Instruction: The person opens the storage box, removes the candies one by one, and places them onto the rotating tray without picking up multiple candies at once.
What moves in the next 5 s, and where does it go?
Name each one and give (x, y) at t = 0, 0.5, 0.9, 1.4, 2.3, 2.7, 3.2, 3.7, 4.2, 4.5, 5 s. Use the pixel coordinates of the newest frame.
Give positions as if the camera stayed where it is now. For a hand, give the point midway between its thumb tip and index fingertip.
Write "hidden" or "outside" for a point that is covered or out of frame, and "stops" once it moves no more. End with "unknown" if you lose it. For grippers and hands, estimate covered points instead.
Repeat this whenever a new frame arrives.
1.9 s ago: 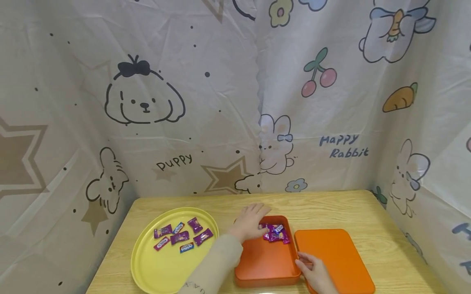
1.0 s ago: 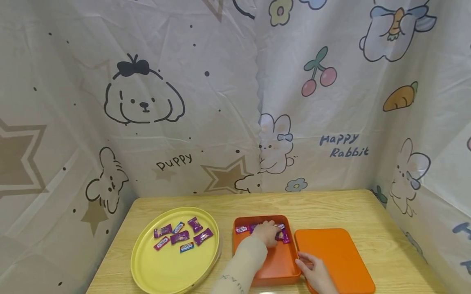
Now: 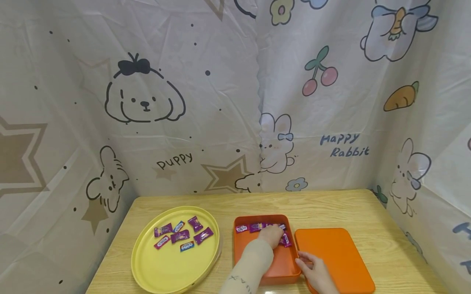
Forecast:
large purple wrapped candy: hidden hidden hidden (268, 226) (214, 233) (209, 243) (210, 247) (210, 247) (206, 252) stops
left hand: (272, 234) (271, 236) (271, 232) (262, 226) (209, 231) (204, 243) (205, 246) (207, 246) (208, 236) (220, 221) (255, 222)

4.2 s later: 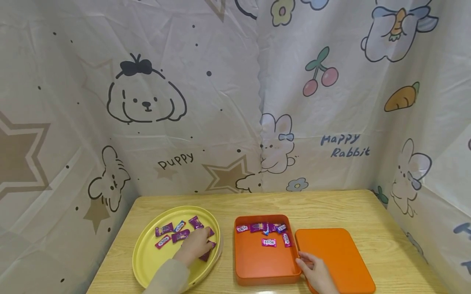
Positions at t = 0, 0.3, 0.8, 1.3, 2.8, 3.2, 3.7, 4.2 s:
pink candy with white label: (269, 243) (269, 243) (269, 243) (269, 243) (276, 244) (275, 237) (254, 231) (212, 235)
left hand: (208, 236) (221, 221) (255, 222) (272, 232) (270, 237) (270, 232) (248, 228) (211, 235)

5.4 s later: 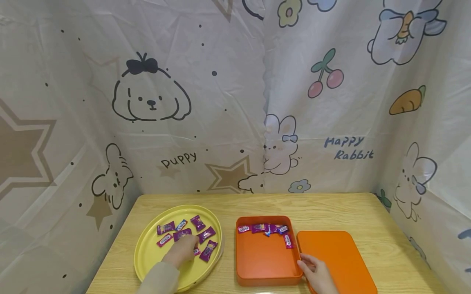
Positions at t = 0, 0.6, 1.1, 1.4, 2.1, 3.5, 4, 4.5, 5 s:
pink candy with white label: (288, 241) (288, 241) (288, 241) (288, 241) (288, 241) hidden hidden (285, 248) (277, 233)
left hand: (190, 249) (191, 249) (204, 222) (227, 215) (276, 234) (282, 242) (281, 243) (277, 244) (271, 232)

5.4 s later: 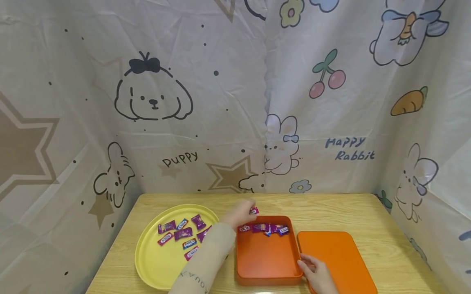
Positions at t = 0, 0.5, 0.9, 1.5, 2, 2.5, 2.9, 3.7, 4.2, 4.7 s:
pink candy with white label: (254, 211) (204, 209) (178, 229) (169, 255) (170, 255) (173, 251) stops
left hand: (248, 213) (201, 209) (177, 226) (173, 243) (174, 241) (178, 232) (208, 208) (271, 221) (280, 231) (282, 235)

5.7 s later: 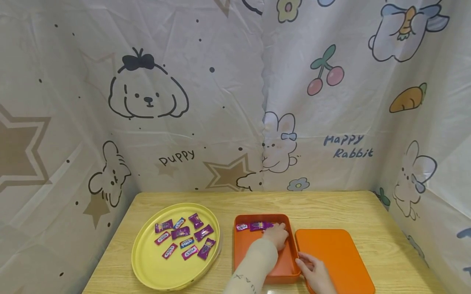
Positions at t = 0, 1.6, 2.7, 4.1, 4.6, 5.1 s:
left hand: (278, 238) (274, 236) (237, 210) unknown

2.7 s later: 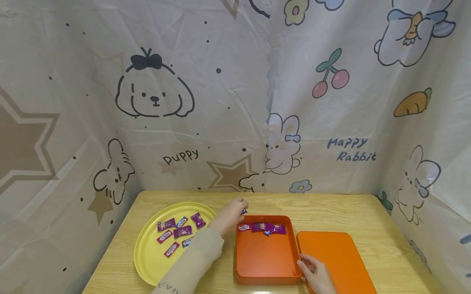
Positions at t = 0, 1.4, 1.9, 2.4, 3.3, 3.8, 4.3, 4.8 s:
dark blue candy with white label: (244, 212) hidden hidden hidden (152, 242) stops

